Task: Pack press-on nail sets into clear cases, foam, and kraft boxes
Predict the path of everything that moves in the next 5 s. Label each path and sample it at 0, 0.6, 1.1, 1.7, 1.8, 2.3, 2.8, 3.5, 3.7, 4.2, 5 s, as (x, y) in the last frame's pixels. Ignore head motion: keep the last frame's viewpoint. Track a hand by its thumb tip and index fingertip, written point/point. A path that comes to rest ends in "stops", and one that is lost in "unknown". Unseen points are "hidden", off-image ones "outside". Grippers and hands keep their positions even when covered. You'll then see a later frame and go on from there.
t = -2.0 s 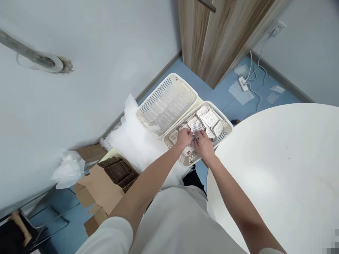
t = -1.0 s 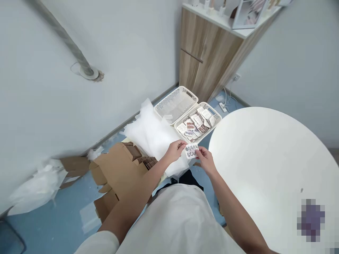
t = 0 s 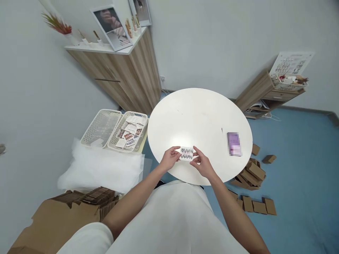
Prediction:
white card of purple press-on nails: (186, 153) (188, 152) (168, 150) (161, 146) (160, 146) (159, 142) (158, 138) stops
left hand: (181, 154)/(181, 149) (185, 158)/(183, 147) (165, 155)/(164, 146) (156, 150)/(156, 142) (156, 151)/(156, 143) (155, 150)/(155, 141) (154, 145)/(154, 137) (154, 146)/(154, 137) (155, 146)/(154, 137) (157, 154)/(155, 146) (148, 173)/(147, 166)
right hand: (191, 162)/(193, 148) (194, 159)/(192, 146) (172, 157)/(172, 145) (159, 153)/(166, 141) (159, 153)/(167, 142) (156, 149)/(163, 141) (156, 145)/(163, 136) (156, 146)/(163, 137) (156, 148)/(164, 138) (170, 159)/(173, 151) (164, 170)/(163, 165)

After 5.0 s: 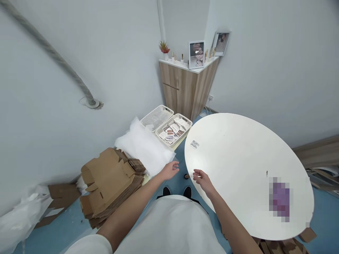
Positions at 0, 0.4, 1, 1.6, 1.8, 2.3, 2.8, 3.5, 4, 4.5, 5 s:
clear hinged plastic case: hidden hidden hidden hidden (157, 124) (158, 124) (156, 123) (158, 142) (188, 168) (233, 182) (248, 183)
left hand: (179, 170)/(179, 164) (161, 168)/(162, 162) (157, 158)/(158, 153) (156, 130)/(156, 125) (155, 128)/(155, 123) (157, 126)/(157, 122) (154, 123)/(154, 120) (152, 143)/(154, 142) (181, 166)/(182, 165) (222, 182)/(223, 174) (240, 184)/(239, 186)
right hand: (194, 175)/(193, 171) (173, 169)/(174, 165) (163, 156)/(165, 154) (161, 129)/(161, 126) (160, 126)/(159, 124) (160, 126)/(160, 125) (158, 123)/(157, 122) (166, 141)/(167, 139) (194, 175)/(198, 167) (235, 191)/(234, 185) (250, 201)/(260, 186)

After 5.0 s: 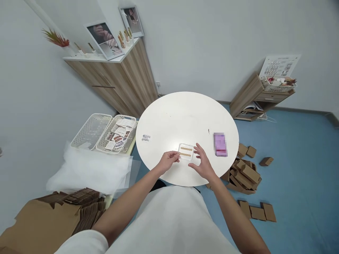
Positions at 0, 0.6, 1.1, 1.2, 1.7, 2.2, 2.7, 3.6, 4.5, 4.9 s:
left hand: (180, 156)/(181, 157) (188, 161)/(187, 144) (186, 159)/(185, 144) (186, 159)/(185, 145) (188, 160)/(186, 145) (185, 160)/(182, 147) (185, 162)/(181, 149) (182, 162)/(179, 156) (181, 164)/(181, 157) (173, 163)/(172, 157)
right hand: (190, 165)/(194, 148) (192, 162)/(193, 151) (190, 160)/(191, 150) (190, 160)/(191, 150) (193, 156)/(194, 150) (195, 143)/(193, 144) (196, 151)/(194, 148) (190, 162)/(190, 157) stops

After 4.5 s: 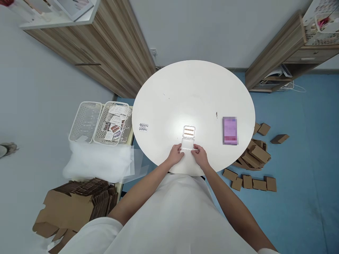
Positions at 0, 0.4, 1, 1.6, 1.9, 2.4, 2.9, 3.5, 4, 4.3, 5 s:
white card of purple press-on nails: (144, 127) (144, 127) (144, 127) (145, 128) (144, 128) (144, 128) (144, 128) (151, 134) (177, 150) (186, 150) (188, 143)
left hand: (183, 154)/(183, 145) (174, 154)/(174, 146) (136, 137)/(138, 128) (141, 132)/(143, 123) (141, 132)/(143, 123) (142, 133)/(143, 124) (141, 132)/(142, 123) (147, 141)/(149, 129) (172, 158)/(175, 144) (180, 156)/(182, 144) (182, 150)/(185, 139)
right hand: (193, 151)/(194, 145) (193, 151)/(196, 146) (161, 144)/(160, 138) (149, 133)/(150, 124) (149, 133)/(149, 125) (149, 133)/(149, 127) (149, 133)/(148, 126) (155, 141)/(157, 129) (181, 158)/(183, 145) (189, 157)/(191, 145) (192, 150)/(192, 140)

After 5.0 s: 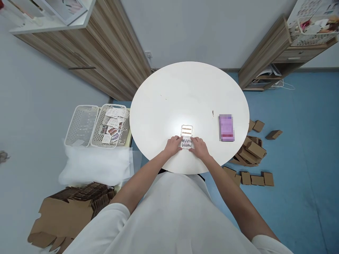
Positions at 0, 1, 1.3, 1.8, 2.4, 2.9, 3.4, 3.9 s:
white card of purple press-on nails: (186, 143) (183, 145) (188, 147) (191, 151) (189, 151) (191, 151) stops
clear hinged plastic case: (186, 137) (184, 140) (189, 142) (193, 147) (189, 151) (191, 150) stops
left hand: (181, 149)/(184, 138) (179, 148)/(178, 141) (183, 151)/(181, 142) (184, 153)/(185, 145) (182, 154)/(182, 145) (183, 152)/(185, 146) (188, 155)/(188, 150) (186, 154)/(184, 147)
right hand: (190, 149)/(190, 139) (187, 150)/(190, 140) (200, 144)/(197, 139) (203, 144)/(199, 139) (200, 153)/(198, 142) (197, 155)/(197, 146) (200, 154)/(198, 147) (197, 152)/(197, 146)

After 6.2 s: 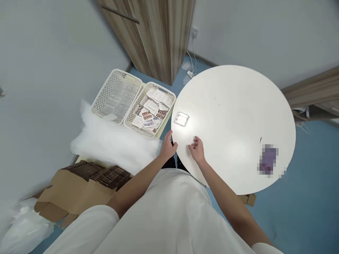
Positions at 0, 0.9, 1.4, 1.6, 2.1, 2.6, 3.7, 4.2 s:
white foam sheet: (117, 145) (117, 145) (117, 145) (117, 145) (117, 145) (111, 145) (140, 148) (205, 152)
left hand: (175, 143)/(172, 131) (151, 180)/(146, 168) (140, 178)/(137, 165) (139, 171)/(136, 159) (131, 163)/(130, 155) (126, 168)/(123, 158) (130, 161)/(114, 151) (191, 155)/(182, 142)
right hand: (190, 145)/(195, 137) (168, 172)/(166, 166) (148, 169)/(149, 157) (145, 163)/(145, 152) (135, 143)/(134, 136) (130, 147)/(125, 139) (161, 163)/(149, 154) (227, 168)/(227, 155)

